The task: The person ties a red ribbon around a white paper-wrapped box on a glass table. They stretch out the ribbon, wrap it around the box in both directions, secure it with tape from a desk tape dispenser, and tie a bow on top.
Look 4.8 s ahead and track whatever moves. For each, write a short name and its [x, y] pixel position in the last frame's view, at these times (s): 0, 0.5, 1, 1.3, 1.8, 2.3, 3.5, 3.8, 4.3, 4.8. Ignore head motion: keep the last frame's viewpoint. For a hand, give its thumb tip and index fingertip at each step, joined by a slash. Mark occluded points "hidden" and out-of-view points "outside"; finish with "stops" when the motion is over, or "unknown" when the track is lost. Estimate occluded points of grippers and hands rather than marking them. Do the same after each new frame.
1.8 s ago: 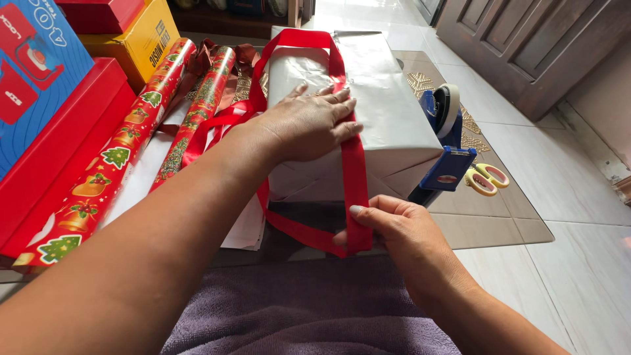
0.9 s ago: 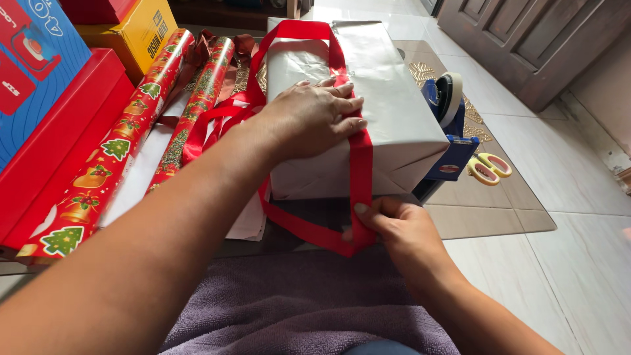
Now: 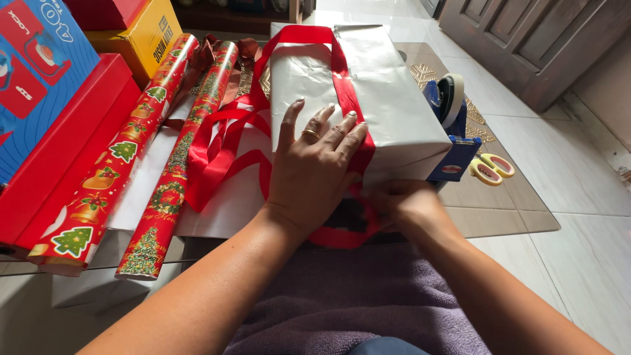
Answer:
red satin ribbon: [363, 148] [364, 146] [365, 147] [363, 148] [366, 151] [358, 136] [357, 141] [358, 142] [353, 131] [355, 127]
piece of clear tape: hidden hidden hidden [458, 155] [474, 153] [388, 114] [360, 135] [361, 137] [360, 136] [361, 131]
left hand: [357, 175]/[363, 122] [356, 178]/[361, 125] [352, 182]/[360, 127] [352, 183]/[358, 125] [355, 183]/[358, 127] [345, 170]/[364, 141] [342, 171]/[365, 143] [344, 171]/[364, 145] [344, 170]/[362, 145] [370, 185]/[357, 131]
right hand: [376, 194]/[371, 195] [482, 130]/[481, 137] [467, 127]/[466, 135] [461, 151]/[455, 152] [472, 154]/[473, 155] [389, 105]/[382, 78] [351, 132]/[352, 110] [352, 136]/[355, 115] [364, 141]/[393, 126] [370, 132]/[400, 130]

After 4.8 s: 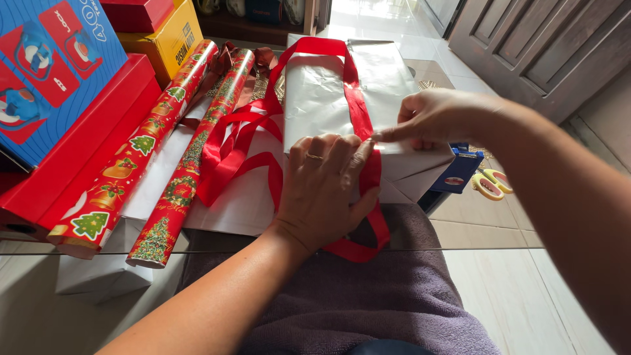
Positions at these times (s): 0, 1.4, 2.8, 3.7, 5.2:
red satin ribbon: [366, 134] [371, 149] [368, 160] [370, 157] [374, 161]
piece of clear tape: hidden hidden hidden [457, 178] [425, 86]
left hand: [377, 190]/[368, 139] [367, 114]/[365, 90] [355, 80]/[346, 64] [368, 124]/[348, 86] [421, 71]/[410, 71]
right hand: [379, 141]/[407, 140] [368, 165]/[380, 125] [470, 140]/[473, 134] [471, 165]/[468, 165] [446, 99]/[422, 104]

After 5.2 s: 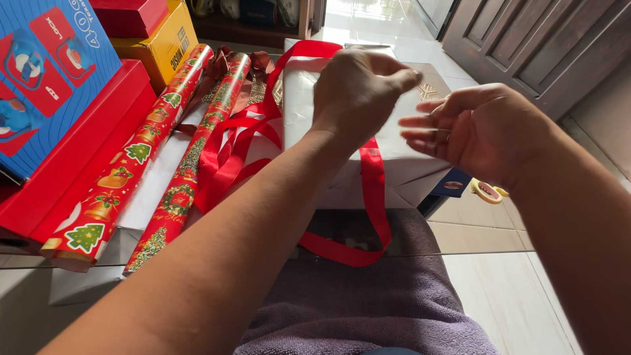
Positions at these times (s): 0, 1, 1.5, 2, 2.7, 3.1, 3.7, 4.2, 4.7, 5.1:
piece of clear tape: [419, 92] [375, 110] [376, 115] [369, 142] [366, 149] [362, 145] [364, 142] [364, 143] [369, 145] [370, 147]
left hand: [415, 77]/[404, 77] [363, 102]/[353, 97] [363, 109]/[350, 104] [353, 138]/[346, 141] [353, 147]/[326, 124] [345, 144]/[313, 111] [354, 142]/[320, 117] [348, 143]/[322, 118] stops
right hand: [440, 104]/[416, 108] [387, 112]/[388, 114] [389, 115]/[394, 100] [380, 140]/[387, 123] [372, 148]/[385, 139] [360, 148]/[399, 152] [367, 147]/[401, 152] [365, 148]/[398, 141] [366, 150]/[402, 146] [372, 145]/[400, 142]

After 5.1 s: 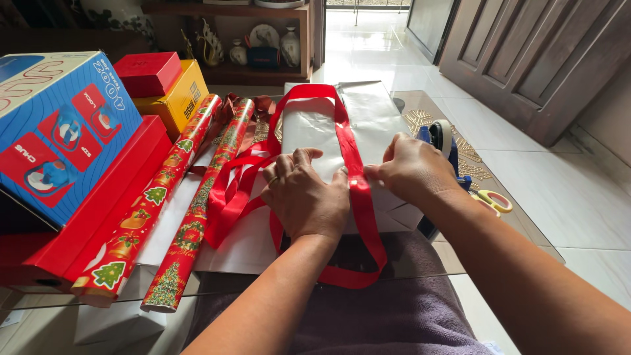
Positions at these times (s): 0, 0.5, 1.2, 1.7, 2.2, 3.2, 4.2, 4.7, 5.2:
red satin ribbon: [360, 191] [360, 191] [362, 201] [360, 200] [362, 198] [361, 208] [361, 202] [361, 202] [364, 197]
white paper-wrapped box: [352, 153] [350, 156] [351, 166] [347, 161] stops
left hand: [342, 173]/[313, 155] [327, 170]/[292, 140] [330, 122]/[336, 111] [331, 90]/[335, 84] [337, 102]/[341, 93] [325, 67]/[321, 56] [333, 69]/[331, 58] [331, 65]/[330, 64] [347, 99]/[350, 84]
right hand: [362, 172]/[390, 166] [385, 170]/[403, 154] [348, 163]/[352, 142] [344, 162]/[349, 142] [328, 148]/[339, 120] [329, 145]/[343, 115] stops

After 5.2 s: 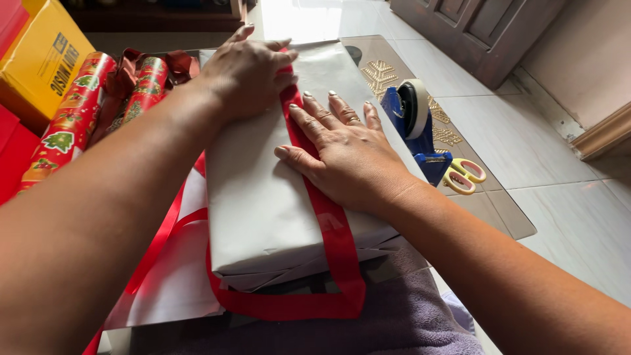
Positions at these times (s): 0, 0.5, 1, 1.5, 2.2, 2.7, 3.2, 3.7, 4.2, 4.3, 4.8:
left hand: [298, 74]/[300, 50] [291, 73]/[288, 47] [292, 75]/[290, 52] [288, 48]/[289, 47] [283, 48]/[286, 49] [281, 47]/[281, 44] [280, 48]/[268, 44] [276, 65]/[268, 50] [259, 95]/[279, 76] [261, 96]/[280, 81] [261, 95]/[281, 82]
right hand: [282, 154]/[296, 105] [279, 158]/[294, 109] [280, 159]/[297, 110] [279, 159]/[297, 109] [278, 159]/[298, 108] [281, 156]/[295, 107] [429, 145]/[426, 139] [423, 150]/[422, 159] [430, 144]/[424, 153] [436, 147]/[429, 154] [436, 189]/[422, 187]

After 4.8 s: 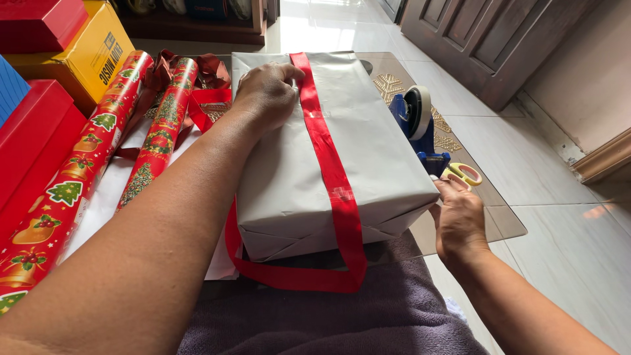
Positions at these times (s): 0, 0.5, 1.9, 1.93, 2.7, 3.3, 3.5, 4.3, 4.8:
piece of clear tape: [433, 177] [424, 130] [323, 73] [324, 73] [320, 112] [319, 116] [314, 111] [318, 122] [322, 130]
left hand: [285, 86]/[302, 77] [308, 67]/[313, 58] [310, 67]/[299, 72] [311, 69]/[300, 74] [290, 101]/[273, 88] [286, 105]/[249, 69] [304, 111]/[249, 75] [306, 124]/[259, 95] [308, 136]/[271, 98]
right hand: [438, 179]/[425, 178] [444, 130]/[431, 141] [336, 74]/[337, 83] [338, 73]/[339, 83] [332, 106]/[343, 113] [332, 109]/[366, 105] [314, 117]/[361, 109] [325, 122]/[357, 123] [334, 133]/[350, 112]

